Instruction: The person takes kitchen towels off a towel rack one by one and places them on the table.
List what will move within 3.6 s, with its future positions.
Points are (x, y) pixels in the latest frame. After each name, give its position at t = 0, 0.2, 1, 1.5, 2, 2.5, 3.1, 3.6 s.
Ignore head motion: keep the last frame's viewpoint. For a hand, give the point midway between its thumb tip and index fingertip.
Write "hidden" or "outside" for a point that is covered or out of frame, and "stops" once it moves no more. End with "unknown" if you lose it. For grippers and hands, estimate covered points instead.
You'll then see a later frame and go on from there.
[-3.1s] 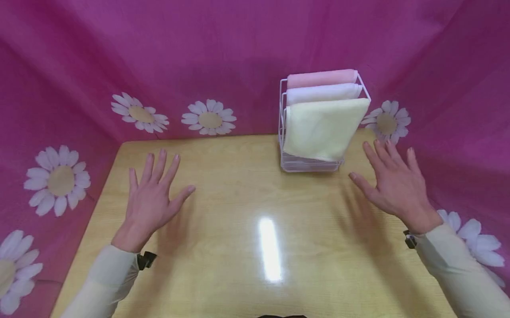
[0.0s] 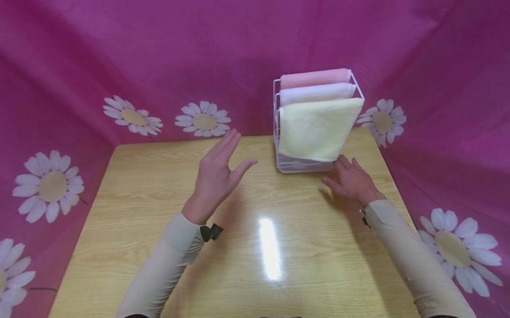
yellow towel: (316, 129) (316, 129) (316, 129) (316, 129) (317, 129) (317, 128) (318, 123) (318, 114)
left hand: (252, 148) (259, 142) (290, 117) (309, 109) (315, 116) (320, 112) (319, 103) (318, 91)

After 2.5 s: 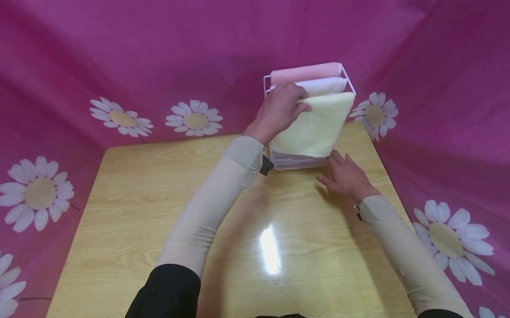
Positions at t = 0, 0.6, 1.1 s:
yellow towel: (309, 125) (310, 119) (309, 110)
left hand: (311, 108) (310, 99) (308, 86)

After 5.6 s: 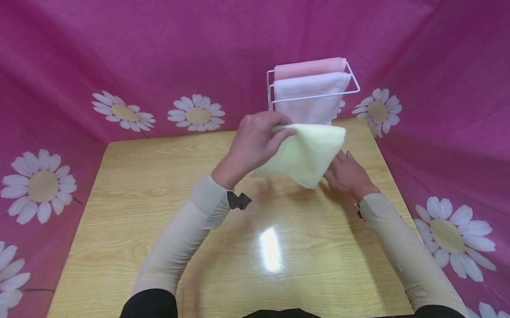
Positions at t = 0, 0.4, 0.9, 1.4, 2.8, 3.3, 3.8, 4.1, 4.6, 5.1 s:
yellow towel: (304, 154) (296, 159) (294, 161) (294, 163) (296, 170) (297, 176) (298, 181) (298, 186) (295, 193) (295, 198)
left hand: (295, 131) (289, 139) (287, 144) (289, 146) (289, 159) (289, 170) (289, 180) (290, 189) (293, 205) (296, 216)

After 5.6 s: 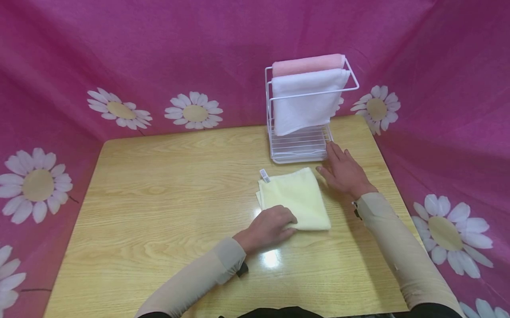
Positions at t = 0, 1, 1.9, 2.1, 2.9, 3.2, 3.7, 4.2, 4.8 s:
left hand: (297, 224) (299, 232) (301, 207) (300, 196) (310, 147) (312, 130) (314, 102) (313, 83) (313, 77)

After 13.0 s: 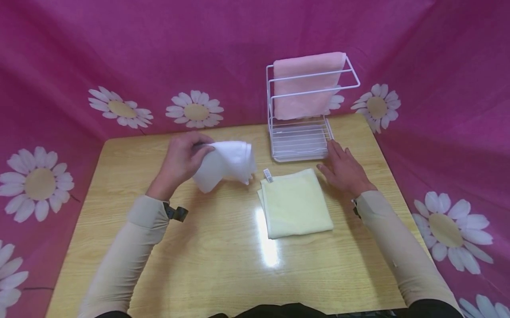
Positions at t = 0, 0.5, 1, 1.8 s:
white towel: (226, 163) (228, 172) (228, 174) (233, 188)
left hand: (218, 146) (223, 156) (223, 161) (224, 186)

